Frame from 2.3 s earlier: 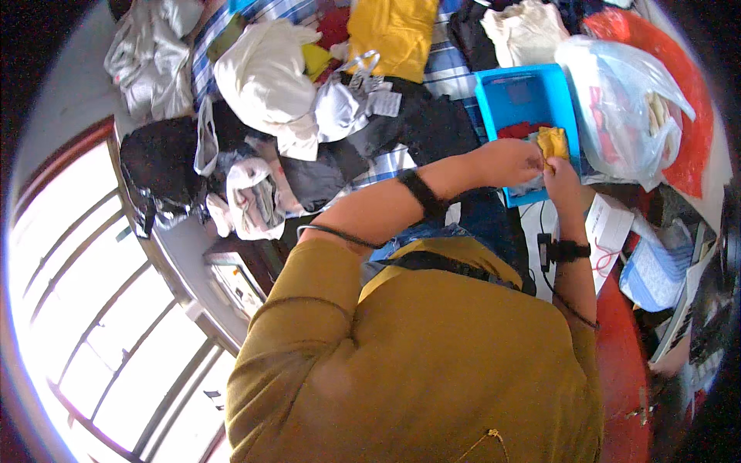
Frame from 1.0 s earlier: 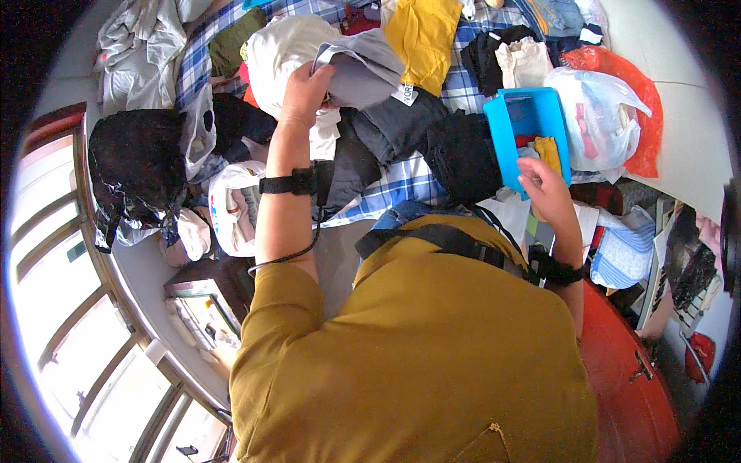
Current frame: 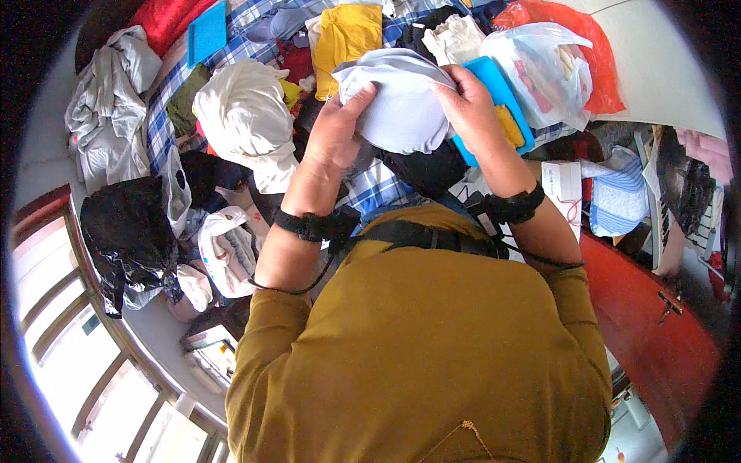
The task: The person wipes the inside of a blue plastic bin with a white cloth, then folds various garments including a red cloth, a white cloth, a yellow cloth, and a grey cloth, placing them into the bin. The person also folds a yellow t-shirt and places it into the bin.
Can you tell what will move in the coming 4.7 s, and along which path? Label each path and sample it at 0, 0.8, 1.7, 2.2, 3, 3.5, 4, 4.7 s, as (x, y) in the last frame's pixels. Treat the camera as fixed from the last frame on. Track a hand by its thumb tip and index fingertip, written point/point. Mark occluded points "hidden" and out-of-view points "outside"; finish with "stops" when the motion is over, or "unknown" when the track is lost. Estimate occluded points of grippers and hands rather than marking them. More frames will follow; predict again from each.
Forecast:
light grey garment: (399, 101) (432, 126) (442, 105) (488, 81) (478, 134) (485, 105) (461, 103) (460, 104)
left hand: (370, 85)/(375, 80) (383, 99)/(388, 98) (383, 82)/(391, 79) (411, 95)/(407, 106) (463, 129)/(458, 135) (454, 107)/(452, 115) (367, 153)/(373, 155) (350, 150)/(353, 152)
right hand: (429, 80)/(433, 75) (482, 92)/(462, 98) (468, 115)/(445, 109) (505, 90)/(491, 79) (487, 149)/(472, 137) (498, 107)/(492, 105) (469, 104)/(463, 102) (459, 110)/(459, 104)

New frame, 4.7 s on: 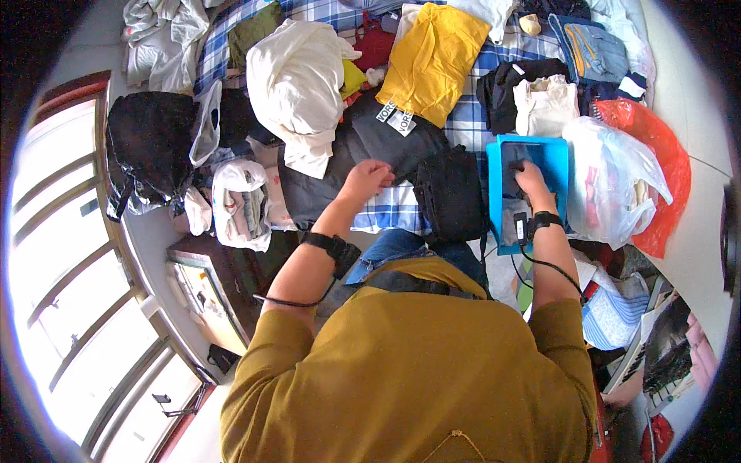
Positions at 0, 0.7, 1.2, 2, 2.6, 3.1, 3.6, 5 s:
yellow printed t-shirt: (432, 64) (432, 64) (433, 73) (450, 47) (442, 56) (439, 62) (448, 84) (416, 183)
left hand: (387, 167)/(390, 168) (414, 85)/(392, 68) (402, 72)/(396, 67) (450, 85)/(445, 73) (431, 76)/(405, 54) (434, 55)/(424, 61) (437, 47)/(441, 55) (356, 170)/(364, 157)
right hand: (514, 170)/(517, 162) (480, 136)/(478, 132) (449, 100)/(453, 107) (452, 103)/(447, 95) (447, 88)/(449, 89) (454, 64)/(448, 70) (484, 68)/(471, 65) (499, 149)/(485, 131)

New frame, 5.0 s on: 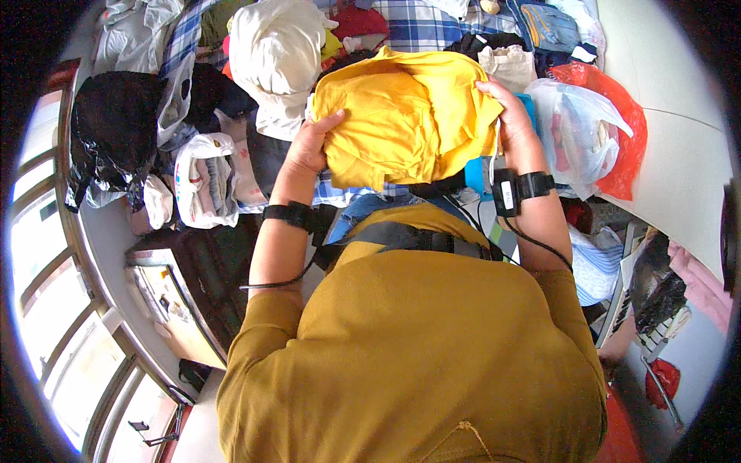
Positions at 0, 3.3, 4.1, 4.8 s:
yellow printed t-shirt: (405, 118) outside outside outside

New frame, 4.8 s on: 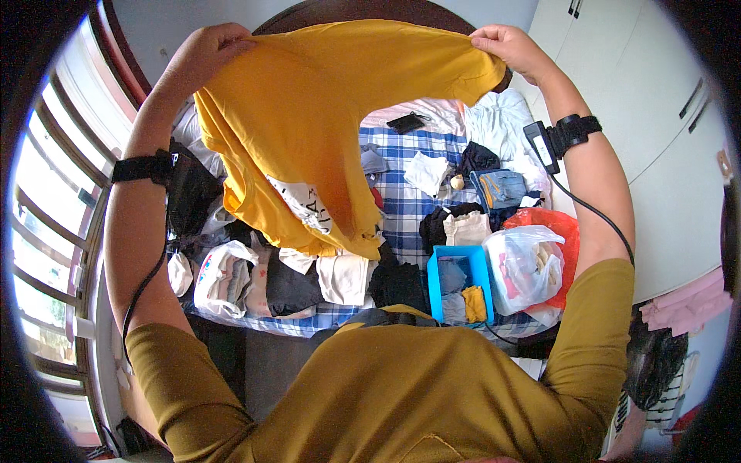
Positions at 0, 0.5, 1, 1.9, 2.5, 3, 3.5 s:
yellow printed t-shirt: (313, 127) (336, 135) (369, 171) (344, 202) (403, 167) (332, 239) (342, 264)
left hand: (248, 44)/(245, 43) (295, 32)/(275, 32) (314, 32)/(295, 29) (236, 74)/(234, 73) (239, 73)/(242, 70) (264, 284)/(271, 279) (313, 324)/(304, 321)
right hand: (471, 42)/(467, 42) (554, 22)/(549, 16) unknown

